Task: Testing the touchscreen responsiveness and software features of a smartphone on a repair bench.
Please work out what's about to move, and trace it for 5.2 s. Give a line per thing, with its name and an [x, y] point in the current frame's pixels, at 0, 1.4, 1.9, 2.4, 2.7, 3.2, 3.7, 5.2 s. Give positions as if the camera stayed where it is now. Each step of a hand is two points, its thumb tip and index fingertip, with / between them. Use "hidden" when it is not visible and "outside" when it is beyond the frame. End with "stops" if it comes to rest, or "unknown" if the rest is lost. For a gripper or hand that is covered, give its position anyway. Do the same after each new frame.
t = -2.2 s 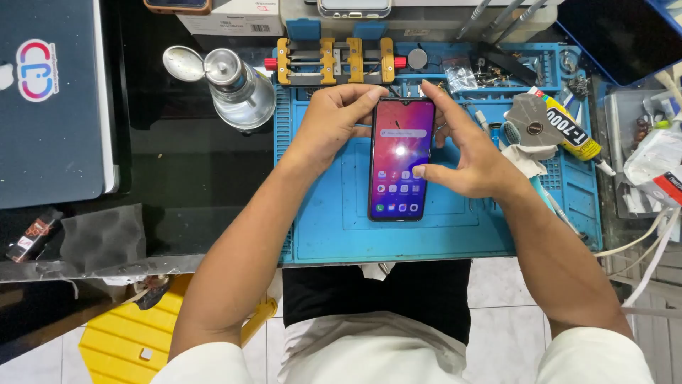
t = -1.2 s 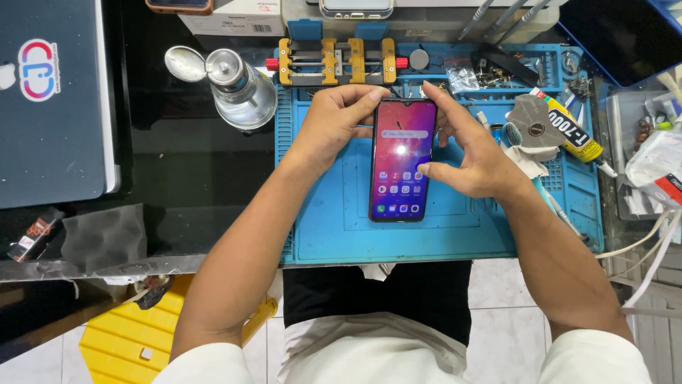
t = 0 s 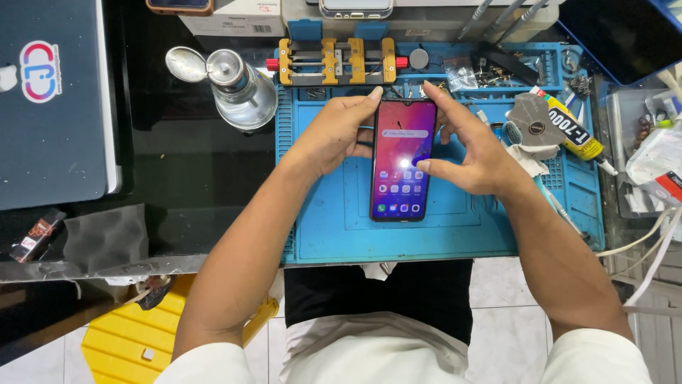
right hand: [421, 170]/[428, 88] [431, 152]/[416, 122] [428, 189]/[428, 143] [438, 193]/[426, 149] [439, 194]/[423, 156] [413, 195]/[411, 158] [410, 200]/[403, 169] [441, 179]/[441, 143]

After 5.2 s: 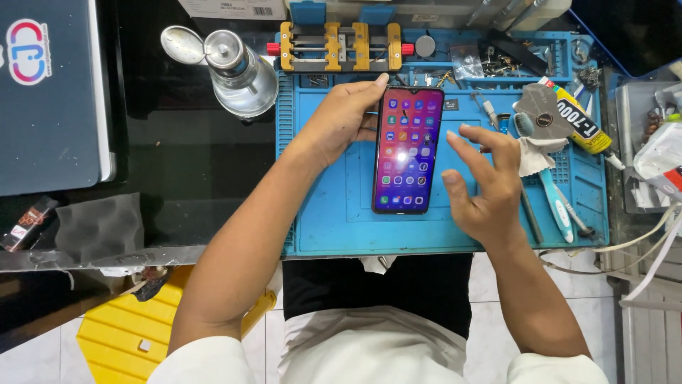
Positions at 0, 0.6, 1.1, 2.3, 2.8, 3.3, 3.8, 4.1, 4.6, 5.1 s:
left hand: [388, 78]/[402, 89] [390, 78]/[403, 88] [389, 79]/[402, 90] [389, 77]/[402, 89] [390, 76]/[403, 89] [389, 75]/[402, 89] [390, 76]/[403, 88] [391, 76]/[405, 88] [392, 75]/[406, 87] [391, 75]/[405, 103]
right hand: [446, 172]/[448, 135] [439, 174]/[443, 135] [438, 174]/[442, 136] [436, 173]/[439, 135] [436, 173]/[439, 136] [435, 174]/[438, 137] [430, 169]/[436, 134] [450, 158]/[470, 105] [424, 145]/[442, 83] [398, 189]/[393, 159]

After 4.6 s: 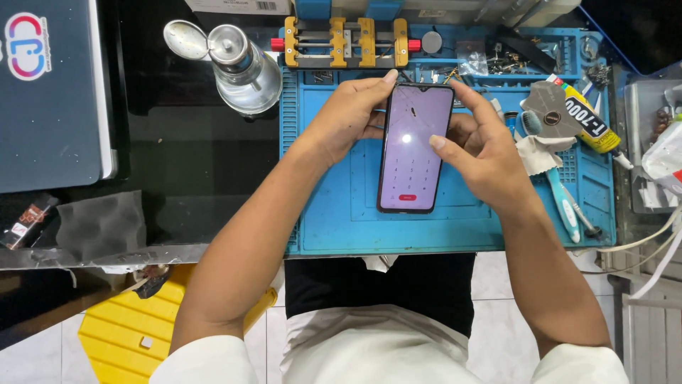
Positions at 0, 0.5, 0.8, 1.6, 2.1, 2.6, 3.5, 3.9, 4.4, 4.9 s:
left hand: [399, 71]/[413, 84] [399, 71]/[412, 100] stops
right hand: [431, 143]/[451, 79] [405, 188]/[400, 157] [429, 191]/[415, 163] [437, 199]/[427, 163] [422, 203]/[413, 169] [401, 199]/[397, 157] [416, 207]/[411, 170] [403, 213]/[392, 180] [432, 215]/[422, 183] [409, 221]/[399, 191]

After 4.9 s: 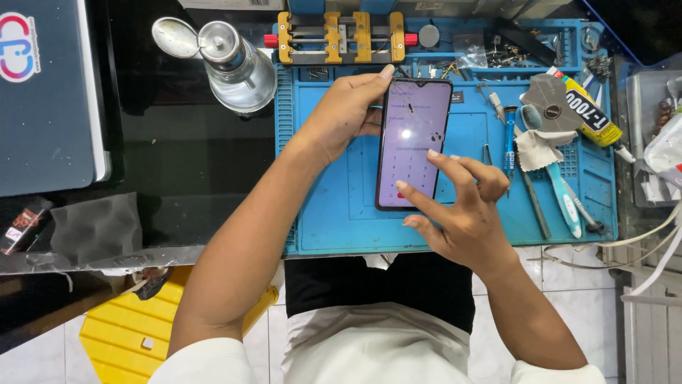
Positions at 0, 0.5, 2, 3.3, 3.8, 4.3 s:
right hand: [407, 220]/[397, 189] [408, 213]/[400, 178] [408, 199]/[409, 158] [438, 180]/[464, 139] [419, 194]/[465, 133] [421, 194]/[465, 133]

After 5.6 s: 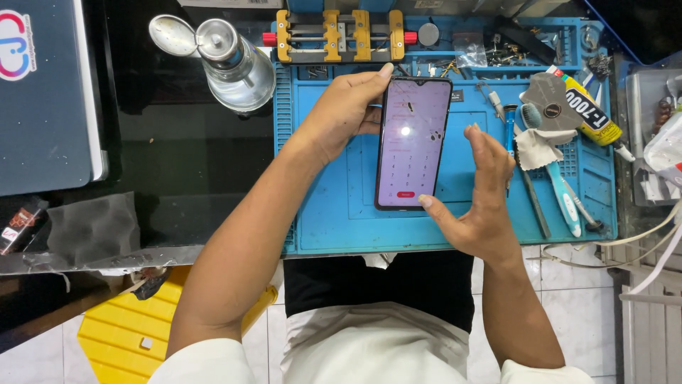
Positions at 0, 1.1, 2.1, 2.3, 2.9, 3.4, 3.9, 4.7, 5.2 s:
right hand: [423, 198]/[469, 133] [425, 197]/[471, 136] [404, 198]/[463, 134] [400, 201]/[458, 133] [404, 199]/[464, 135] [419, 196]/[476, 132] [403, 239]/[393, 206] [446, 210]/[443, 160] [440, 211]/[435, 164]

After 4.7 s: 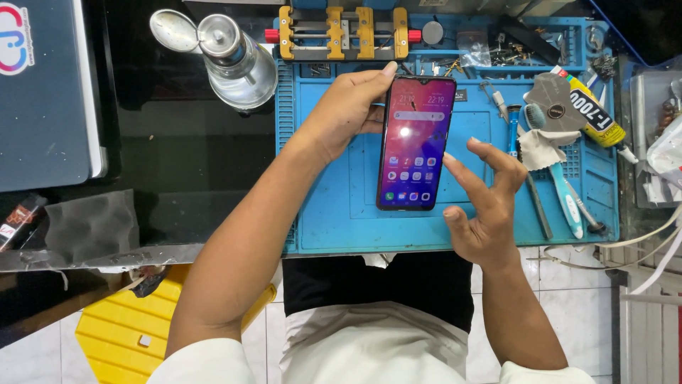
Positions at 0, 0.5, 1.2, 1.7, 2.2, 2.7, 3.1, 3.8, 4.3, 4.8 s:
right hand: [449, 211]/[447, 160] [443, 212]/[438, 163] [428, 219]/[409, 192] [447, 182]/[450, 127] [461, 176]/[472, 116] [444, 131]/[444, 87] [471, 176]/[453, 133] [431, 220]/[413, 191] [438, 240]/[417, 199] [448, 218]/[445, 165]

